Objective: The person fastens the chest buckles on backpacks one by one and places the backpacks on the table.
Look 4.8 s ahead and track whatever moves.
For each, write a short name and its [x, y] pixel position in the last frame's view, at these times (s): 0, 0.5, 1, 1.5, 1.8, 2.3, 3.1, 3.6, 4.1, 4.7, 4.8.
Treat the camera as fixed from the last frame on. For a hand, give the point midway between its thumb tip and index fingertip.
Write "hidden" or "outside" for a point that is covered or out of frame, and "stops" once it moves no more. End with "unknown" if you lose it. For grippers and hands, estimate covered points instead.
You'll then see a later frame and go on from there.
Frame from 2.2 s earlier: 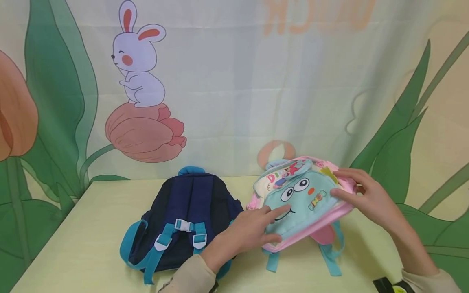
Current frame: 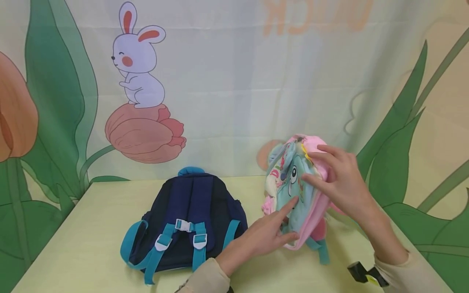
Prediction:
pink and mint cartoon backpack: [302, 191] [303, 191] [302, 191] [297, 191] [295, 191] [287, 192] [277, 194] [275, 195] [278, 197] [287, 202] [288, 203]
left hand: [294, 210] [297, 210] [299, 210] [282, 195] [275, 185] [271, 177] [262, 171] [259, 172] [252, 175] [253, 187] [253, 189]
right hand: [300, 166] [295, 166] [286, 168] [276, 167] [273, 167] [268, 166] [260, 173] [269, 173] [287, 177] [307, 194] [308, 198]

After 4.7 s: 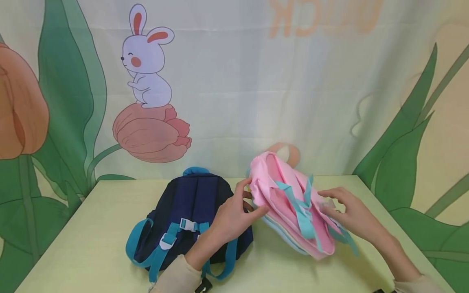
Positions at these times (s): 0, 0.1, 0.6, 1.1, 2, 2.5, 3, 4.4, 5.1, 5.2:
pink and mint cartoon backpack: [292, 204] [293, 205] [300, 210] [304, 212] [306, 215] stops
left hand: [258, 188] [258, 190] [263, 201] [265, 209] [262, 233] [263, 223] [268, 219] [310, 213] [306, 215] [305, 216]
right hand: [312, 197] [313, 200] [314, 207] [318, 210] [319, 213] [320, 214] [319, 213] [319, 215] stops

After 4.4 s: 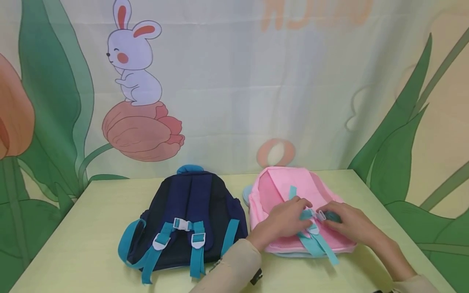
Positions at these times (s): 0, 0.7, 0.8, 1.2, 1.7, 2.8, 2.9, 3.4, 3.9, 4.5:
left hand: [305, 209] [301, 211] [301, 212] [299, 213] [297, 209] [298, 209] [298, 209] [299, 210] [299, 211] [297, 214]

